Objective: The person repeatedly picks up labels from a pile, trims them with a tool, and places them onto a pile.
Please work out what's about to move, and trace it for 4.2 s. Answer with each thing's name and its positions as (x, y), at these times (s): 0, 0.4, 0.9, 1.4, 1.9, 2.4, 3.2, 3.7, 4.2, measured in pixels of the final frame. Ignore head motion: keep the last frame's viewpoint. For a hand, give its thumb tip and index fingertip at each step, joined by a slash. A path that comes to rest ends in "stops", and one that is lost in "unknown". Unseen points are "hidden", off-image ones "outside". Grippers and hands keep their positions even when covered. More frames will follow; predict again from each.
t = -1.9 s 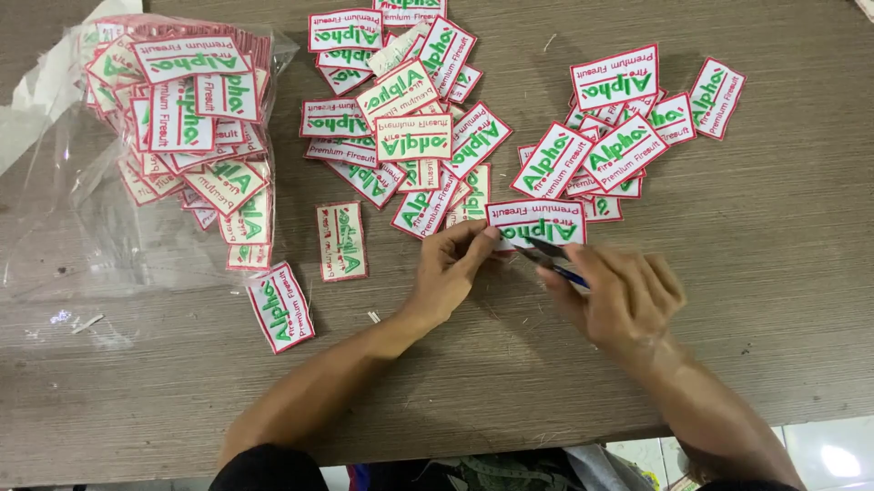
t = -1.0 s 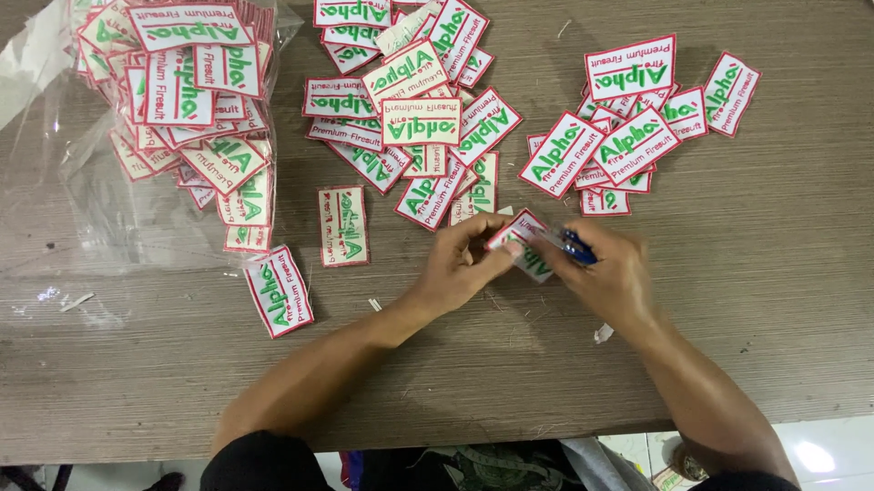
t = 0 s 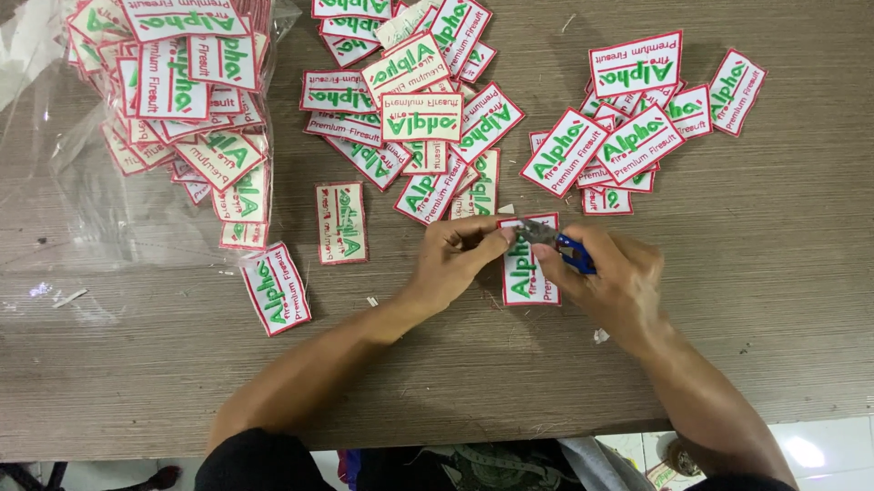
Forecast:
blue-handled thread snips: (559, 245) (573, 241) (560, 238) (557, 237) (552, 240) (561, 238) (565, 240) (570, 240) (592, 238)
red-bordered Alpha label: (530, 259) (530, 248) (530, 245) (528, 244) (529, 251) (530, 243) (534, 246) (535, 248) (525, 232)
left hand: (510, 236)/(516, 226) (508, 225)/(514, 215) (508, 228)/(510, 216) (512, 226)/(514, 214) (514, 223)/(518, 213) (512, 226)/(514, 210) (519, 230)/(521, 210) (524, 232)/(525, 213) (536, 247)/(532, 236)
right hand: (537, 244)/(565, 238) (549, 241)/(581, 236) (540, 240)/(572, 238) (540, 240)/(569, 239) (535, 240)/(560, 251) (542, 240)/(574, 247) (545, 241)/(574, 245) (552, 234)/(570, 246) (579, 242)/(578, 227)

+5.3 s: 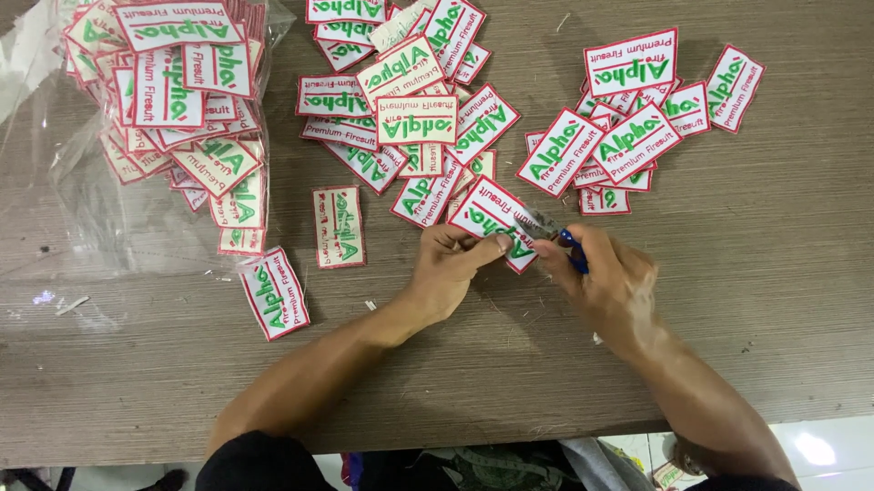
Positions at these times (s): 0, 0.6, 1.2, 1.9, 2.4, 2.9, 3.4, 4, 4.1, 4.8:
blue-handled thread snips: (559, 239) (565, 241) (567, 242) (564, 244) (558, 245) (564, 250) (580, 229) (570, 233) stops
red-bordered Alpha label: (497, 224) (497, 223) (498, 223) (499, 224) (503, 227) (505, 236) (523, 205) stops
left hand: (516, 241)/(510, 232) (519, 240)/(513, 230) (515, 239)/(512, 229) (515, 242)/(513, 231) (512, 247)/(511, 234) (509, 228)/(509, 218) (522, 238)/(525, 223) (526, 234)/(527, 226) (523, 236)/(525, 232) (509, 238)/(507, 243)
right hand: (537, 245)/(572, 236) (545, 243)/(576, 244) (547, 247)/(576, 249) (542, 250)/(573, 257) (539, 249)/(562, 260) (540, 248)/(543, 254) (560, 234)/(578, 216) (551, 234)/(575, 220) (548, 233)/(573, 222) (544, 236)/(569, 225)

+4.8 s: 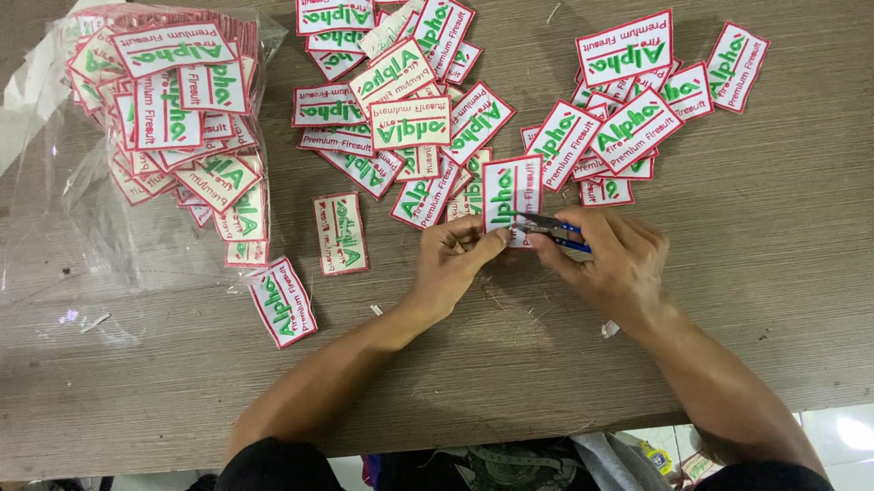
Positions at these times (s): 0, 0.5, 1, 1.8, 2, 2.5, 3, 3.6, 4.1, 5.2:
blue-handled thread snips: (557, 230) (558, 230) (560, 238) (579, 231) (565, 243) (567, 223) (570, 229) (563, 237) (573, 241) (599, 221)
red-bordered Alpha label: (512, 203) (507, 202) (509, 209) (515, 211) (514, 228) (507, 220) (511, 233) (507, 236) (508, 235) (541, 225)
left hand: (502, 235)/(501, 239) (511, 229)/(507, 247) (513, 237)/(509, 250) (517, 241)/(515, 246) (512, 234)/(512, 234) (506, 229)/(504, 238) (516, 237)/(519, 236) (519, 245)/(518, 247) (516, 242)/(515, 249) (533, 270)/(536, 256)
right hand: (536, 231)/(560, 218) (533, 230)/(559, 219) (537, 233)/(556, 227) (544, 239)/(558, 222) (534, 245)/(543, 243) (548, 220)/(577, 210) (555, 236)/(568, 212) (542, 240)/(561, 229) (549, 244)/(571, 239) (566, 212)/(574, 238)

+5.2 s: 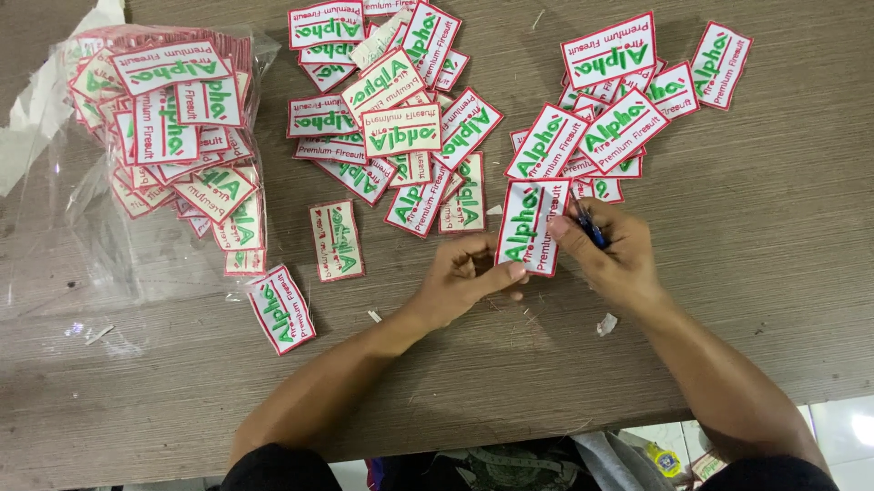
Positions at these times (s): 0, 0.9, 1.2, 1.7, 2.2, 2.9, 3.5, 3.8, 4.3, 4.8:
blue-handled thread snips: (587, 222) (615, 192) (675, 167) (618, 196) (594, 212) (584, 217) (581, 225) (594, 230) (589, 263) (638, 196)
red-bordered Alpha label: (533, 228) (559, 196) (699, 69) stops
red-bordered Alpha label: (402, 131) (402, 131) (402, 131) (428, 152) (427, 153) (548, 220) (533, 225) (529, 224) (521, 237) (530, 247)
left hand: (523, 272)/(526, 258) (520, 253)/(526, 249) (505, 236)/(502, 230) (452, 187)/(444, 154) (463, 184)/(448, 165) (540, 257)/(542, 253) (520, 235)/(511, 187) (509, 234)/(507, 212) (515, 233)/(515, 225) (517, 244)/(513, 235)
right hand: (555, 215)/(564, 239) (588, 189)/(594, 215) (645, 162)/(629, 153) (590, 189)/(581, 186) (569, 204)/(560, 198) (569, 208)/(549, 211) (544, 234)/(563, 225) (546, 232)/(563, 200) (560, 239)/(553, 239) (614, 176)/(606, 187)

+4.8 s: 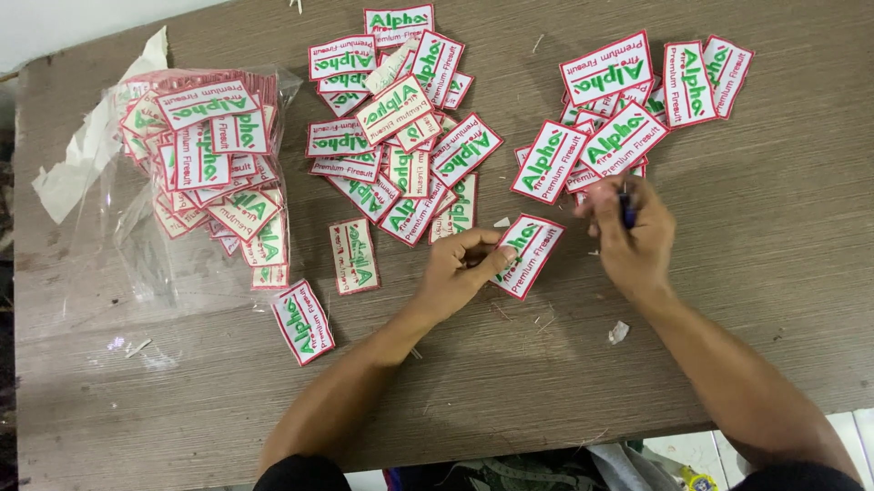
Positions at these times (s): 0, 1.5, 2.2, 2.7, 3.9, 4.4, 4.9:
blue-handled thread snips: (627, 203) (572, 245) (546, 239) (558, 236) (553, 249) (550, 243) (550, 242)
red-bordered Alpha label: (526, 255) (528, 280) (506, 260) (511, 258) (512, 268) (509, 261) (509, 256)
left hand: (513, 252)/(510, 245) (519, 261)/(519, 254) (498, 247)/(493, 225) (505, 247)/(502, 222) (503, 247)/(507, 244) (499, 249)/(494, 219) (498, 245)/(493, 211)
right hand: (603, 186)/(596, 197) (530, 239)/(541, 230) (527, 243)/(550, 229) (535, 235)/(559, 222) (530, 249)/(552, 250) (528, 248)/(557, 240) (532, 247)/(557, 239)

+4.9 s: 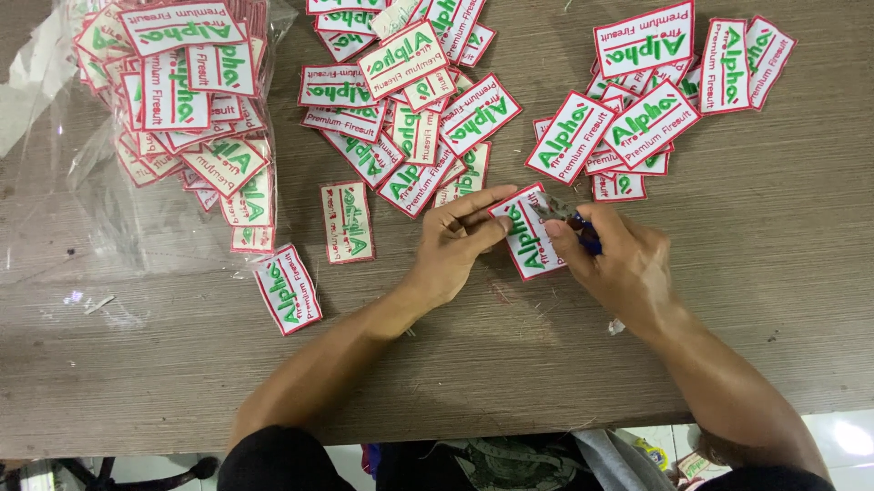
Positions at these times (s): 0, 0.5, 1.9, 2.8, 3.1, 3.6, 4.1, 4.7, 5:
blue-handled thread snips: (572, 221) (568, 225) (582, 225) (554, 239) (557, 231) (553, 229) (563, 231) (552, 226) (551, 225)
left hand: (518, 220)/(516, 183) (521, 227)/(514, 179) (525, 226)/(523, 184) (514, 217)/(471, 189) (516, 215)/(470, 194) (518, 219)/(474, 202) (512, 214)/(478, 186) (505, 213)/(470, 194) (506, 215)/(471, 198)
right hand: (552, 225)/(579, 219) (550, 225)/(567, 225) (560, 220)/(575, 219) (536, 239)/(569, 228) (538, 232)/(571, 222) (541, 232)/(571, 223) (546, 233)/(579, 224) (535, 232)/(563, 221) (536, 230)/(564, 221)

